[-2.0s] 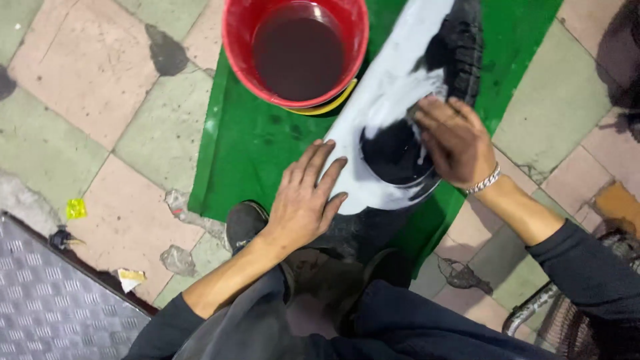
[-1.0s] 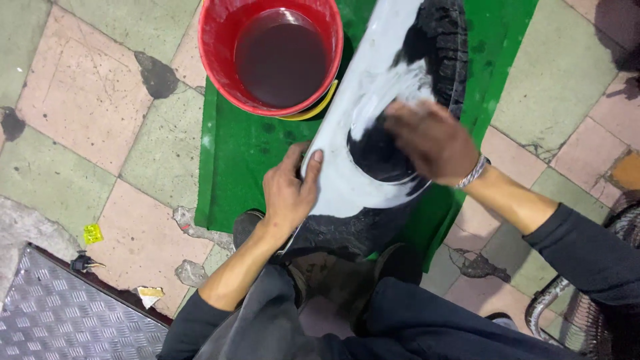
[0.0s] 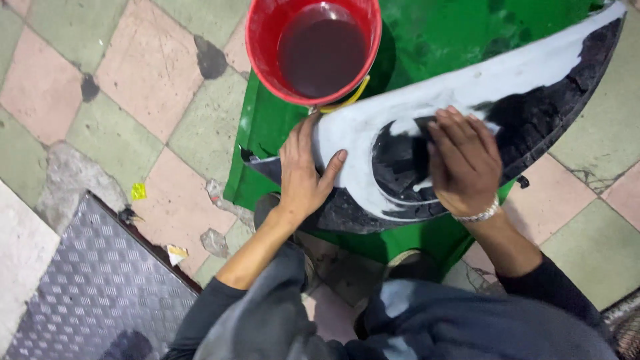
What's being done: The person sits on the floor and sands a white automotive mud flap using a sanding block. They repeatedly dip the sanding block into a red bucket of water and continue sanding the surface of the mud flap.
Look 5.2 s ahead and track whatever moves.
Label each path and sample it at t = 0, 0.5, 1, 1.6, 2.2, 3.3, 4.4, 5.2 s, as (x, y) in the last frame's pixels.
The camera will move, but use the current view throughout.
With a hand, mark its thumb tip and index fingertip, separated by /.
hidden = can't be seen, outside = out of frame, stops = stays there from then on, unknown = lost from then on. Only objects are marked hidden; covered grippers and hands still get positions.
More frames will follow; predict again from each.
white and black mud flap: (465, 130) (453, 126) (406, 125) (400, 128) (394, 127) stops
dark sanding block: (440, 128) (411, 115) (382, 134) (387, 134) (383, 144) (407, 129) (421, 117) (419, 114)
left hand: (346, 149)/(315, 109) (349, 160)/(313, 109) (345, 159)/(307, 113) (347, 164)/(307, 115) (347, 167)/(306, 119) stops
right hand: (426, 138)/(425, 122) (388, 141)/(384, 118) (377, 160)/(374, 139) (394, 151)/(383, 148) (384, 163)/(379, 164) (410, 160)/(400, 137) (413, 147)/(408, 128) (417, 145)/(408, 120)

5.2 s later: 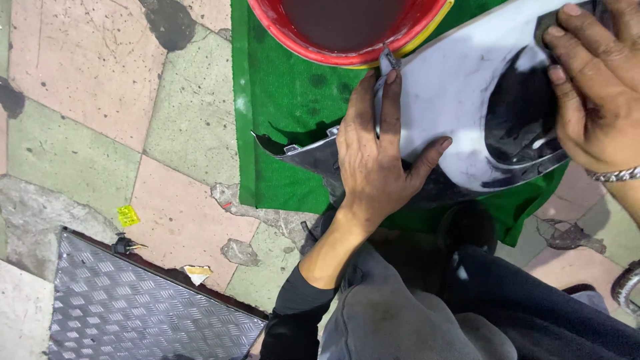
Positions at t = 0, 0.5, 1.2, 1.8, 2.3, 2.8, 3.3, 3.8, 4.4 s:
white and black mud flap: (560, 65) (559, 65) (563, 64) (564, 65) (595, 58) (544, 85) (557, 89) (566, 73) (570, 45)
dark sanding block: (560, 28) (544, 49) (568, 16) (550, 46) (506, 91) (530, 66) (566, 23) (571, 7) (446, 145)
left hand: (451, 138)/(391, 77) (451, 137)/(391, 77) (452, 137)/(391, 78) (454, 138)/(394, 80) (447, 138)/(396, 78) (464, 139)/(409, 73) (464, 139)/(408, 76) (464, 133)/(405, 71) (444, 155)/(445, 124)
right hand: (552, 79)/(538, 43) (534, 95)/(518, 65) (565, 74)/(553, 74) (553, 91)/(531, 70) (535, 117)/(514, 101) (532, 123)/(509, 93) (571, 92)/(542, 65) (577, 71)/(573, 67) (463, 142)/(471, 119)

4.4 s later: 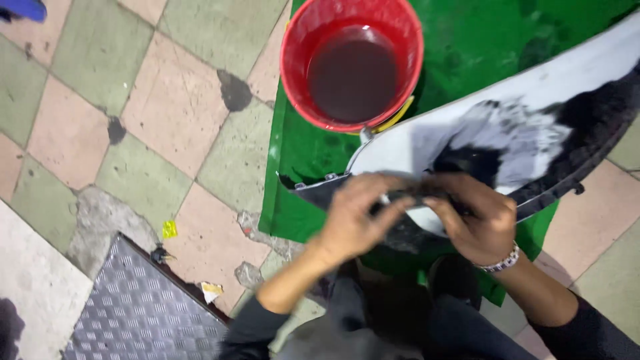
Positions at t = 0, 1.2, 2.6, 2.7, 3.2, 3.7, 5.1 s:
white and black mud flap: (490, 140) (519, 129) (488, 121) (482, 125) (490, 123) (488, 126) (490, 130)
dark sanding block: (412, 195) hidden (420, 135) (423, 116) (428, 123) (429, 115) (421, 142)
left hand: (410, 202)/(408, 178) (503, 151)/(527, 86) (443, 191)/(430, 133) (457, 173)/(435, 118) (451, 174)/(434, 122) (447, 169)/(437, 113) (429, 185)/(426, 134)
right hand: (426, 196)/(431, 180) (457, 204)/(523, 161) (430, 65)/(456, 71) (434, 57)/(452, 72) (438, 53)/(455, 68) stops

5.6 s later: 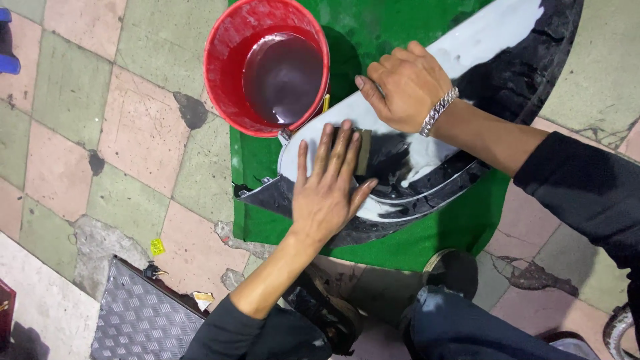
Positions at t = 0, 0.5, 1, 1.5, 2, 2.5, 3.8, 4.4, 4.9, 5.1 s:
white and black mud flap: (425, 140) (424, 143) (424, 145) (427, 142) (426, 143) (426, 144) (424, 140) (421, 136) (416, 138) (405, 141)
dark sanding block: (353, 150) (359, 138) (354, 142) (357, 150) (351, 161) (360, 152) (363, 157) (364, 157) (359, 171) (359, 189)
left hand: (378, 180)/(356, 131) (384, 166)/(361, 116) (383, 169)/(361, 120) (378, 179)/(359, 131) (365, 192)/(352, 148) (374, 182)/(359, 137) (371, 194)/(365, 150) (315, 148)/(295, 115) (330, 144)/(324, 122) (332, 146)/(321, 121)
right hand: (361, 80)/(382, 86) (362, 79)/(382, 84) (364, 79)/(385, 85) (365, 78)/(386, 84) (366, 79)/(387, 85) (369, 78)/(388, 84) (366, 78)/(381, 76) (365, 175)/(365, 156) (362, 195)/(354, 181) (376, 210)/(357, 192)

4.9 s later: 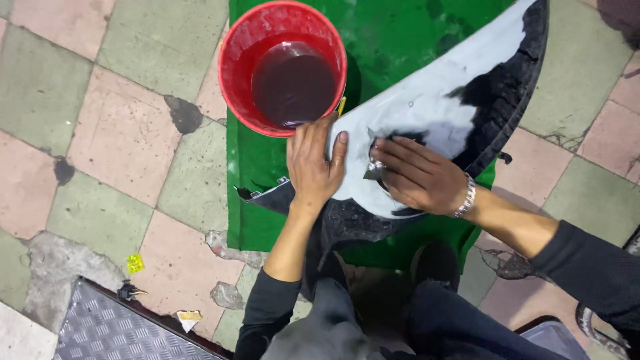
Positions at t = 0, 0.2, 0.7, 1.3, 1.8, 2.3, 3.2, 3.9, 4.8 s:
white and black mud flap: (430, 130) (422, 132) (411, 134) (404, 148) (403, 150) (402, 148) (405, 149) stops
dark sanding block: (380, 160) (377, 178) (431, 137) (434, 128) (409, 181) (432, 140) (457, 127) (456, 136) (451, 149)
left hand: (345, 135)/(339, 114) (348, 137)/(337, 112) (363, 134)/(343, 109) (360, 138)/(337, 115) stops
right hand: (384, 183)/(374, 170) (396, 198)/(374, 182) (425, 168)/(419, 163) (433, 150)/(420, 135) (419, 183)/(412, 185) (424, 185)/(415, 176) (454, 154)/(449, 148) (451, 160)/(445, 150) (448, 167)/(441, 164)

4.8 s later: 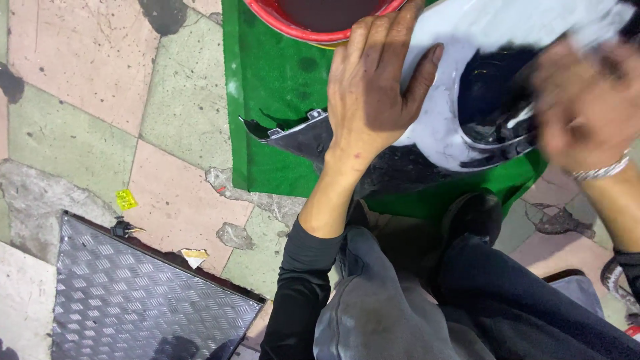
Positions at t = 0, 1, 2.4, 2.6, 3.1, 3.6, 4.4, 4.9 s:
white and black mud flap: (535, 58) (530, 54) (528, 46) (526, 44) stops
dark sanding block: (560, 58) (549, 57) (532, 22) (466, 92) (509, 25) (481, 50) (539, 26) (513, 63)
left hand: (440, 47)/outside (439, 43)/outside (441, 39)/outside (442, 39)/outside (438, 37)/outside stops
right hand: (549, 85)/(536, 82) (548, 84)/(535, 93) (520, 61)/(515, 59) (474, 94)/(468, 97) (502, 82)/(488, 62) (506, 70)/(487, 68) (513, 80)/(509, 52) (518, 83)/(506, 87)

